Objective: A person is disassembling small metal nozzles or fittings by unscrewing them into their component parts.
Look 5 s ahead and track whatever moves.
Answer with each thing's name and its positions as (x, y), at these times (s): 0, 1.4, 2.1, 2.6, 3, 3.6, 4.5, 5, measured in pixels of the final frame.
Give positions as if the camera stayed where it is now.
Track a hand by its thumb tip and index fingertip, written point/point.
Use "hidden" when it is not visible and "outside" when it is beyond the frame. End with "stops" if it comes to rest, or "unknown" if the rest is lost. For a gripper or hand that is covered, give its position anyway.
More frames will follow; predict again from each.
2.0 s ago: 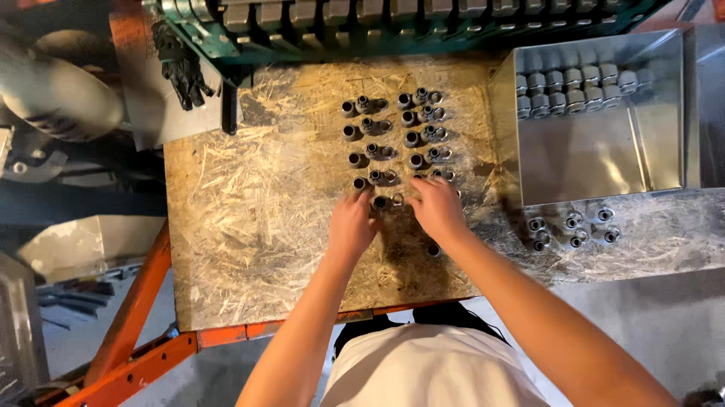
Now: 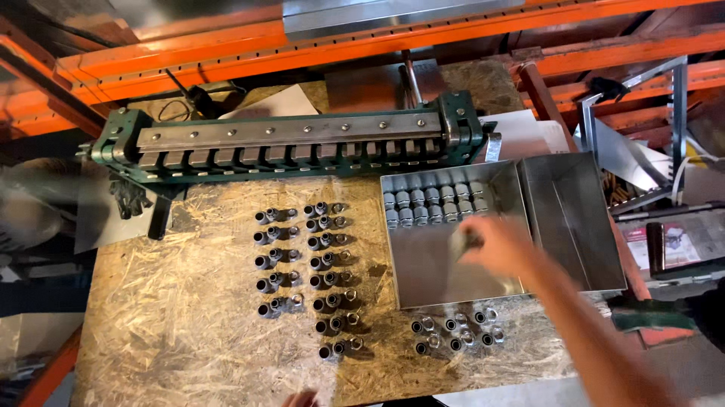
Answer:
gray metal hex fitting: (464, 241) (193, 397) (231, 384) (247, 384) (253, 383) (252, 379) (248, 381) (244, 386)
left hand: (322, 406)/(324, 380) outside/(199, 379) (221, 388)/(237, 378) (242, 388)/(250, 372) (247, 387)/(255, 371) (238, 379)/(255, 372) (249, 365)/(258, 375) (255, 359)/(263, 383)
right hand: (461, 266)/(457, 240) (206, 404)/(214, 378) (240, 400)/(243, 363) (268, 366)/(266, 349) (261, 381)/(264, 368) (260, 393)/(265, 358) (244, 397)/(258, 357) (256, 395)/(235, 389)

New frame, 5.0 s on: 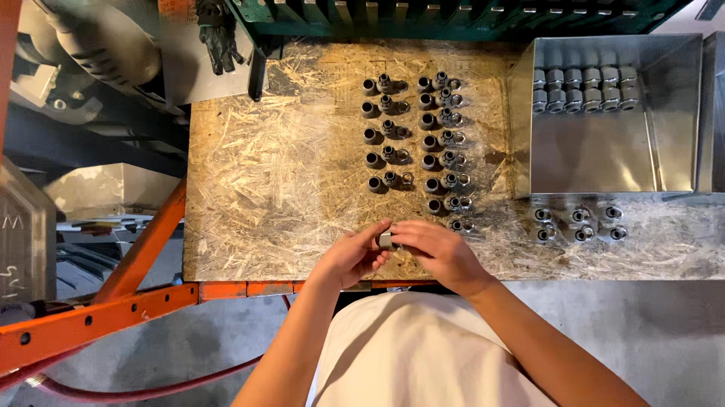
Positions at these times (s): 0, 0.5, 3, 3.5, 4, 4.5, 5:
gray metal hex fitting: (386, 240) (393, 235) hidden hidden hidden (385, 205) (385, 205)
gray metal hex fitting: (629, 97) (629, 97) (628, 106) (674, 98) (424, 232) (386, 220) (383, 223)
left hand: (390, 219)/(391, 244) (394, 226)/(392, 230) unknown
right hand: (404, 248)/(389, 237) (398, 233)/(395, 223) (615, 108)/(627, 115) (630, 113)/(648, 105) (428, 238)/(426, 222) (404, 235)/(401, 203) (417, 202)/(403, 191)

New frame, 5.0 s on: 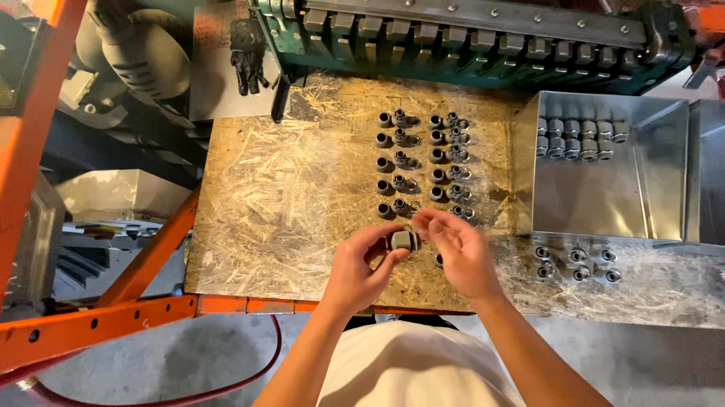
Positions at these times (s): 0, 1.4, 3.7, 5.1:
gray metal hex fitting: (402, 241) (390, 250) stops
gray metal hex fitting: (606, 149) (606, 149) (471, 268) (408, 262)
left hand: (405, 248)/(401, 225) (394, 265)/(386, 243) (404, 283)/(414, 256) (409, 272)/(400, 246)
right hand: (433, 224)/(419, 213) (406, 256)/(409, 241) (468, 269)/(450, 261) (448, 247)/(431, 238)

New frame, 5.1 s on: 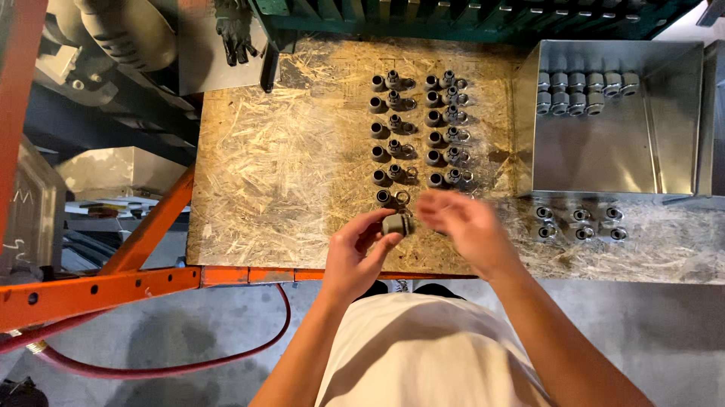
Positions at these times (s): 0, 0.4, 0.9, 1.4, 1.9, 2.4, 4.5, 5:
gray metal hex fitting: (397, 225) (397, 220) (382, 219) (353, 204) (315, 193) (307, 179) (331, 85) (331, 85)
thin metal lock ring: hidden hidden hidden hidden (335, 202) (331, 186) (354, 89) (354, 89)
left hand: (399, 237)/(390, 212) (401, 231)/(392, 207) (387, 203)/(391, 219) (359, 199)/(357, 198) (325, 183)/(326, 209) (314, 172)/(321, 200) unknown
right hand: (438, 211)/(422, 203) (411, 212)/(397, 214) (400, 231)/(387, 217) (359, 221)/(362, 192) (337, 207)/(320, 181) (331, 192)/(316, 166) (586, 145)/(590, 145) (584, 107)/(585, 118)

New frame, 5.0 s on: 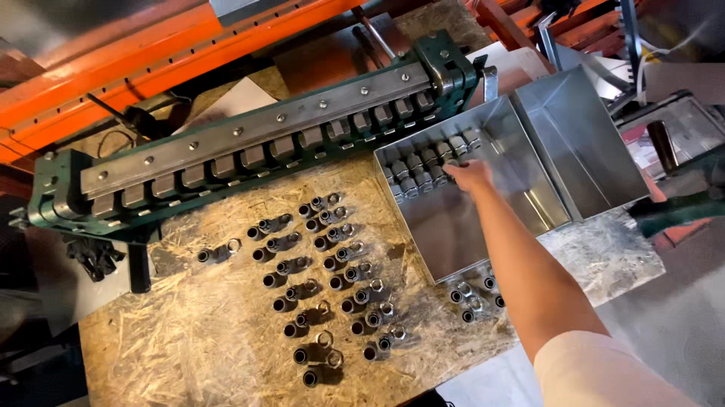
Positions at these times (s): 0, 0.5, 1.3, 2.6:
gray metal hex fitting: (451, 168) (382, 329) outside outside
right hand: (448, 167)/(456, 172) (383, 341)/(380, 326) outside outside

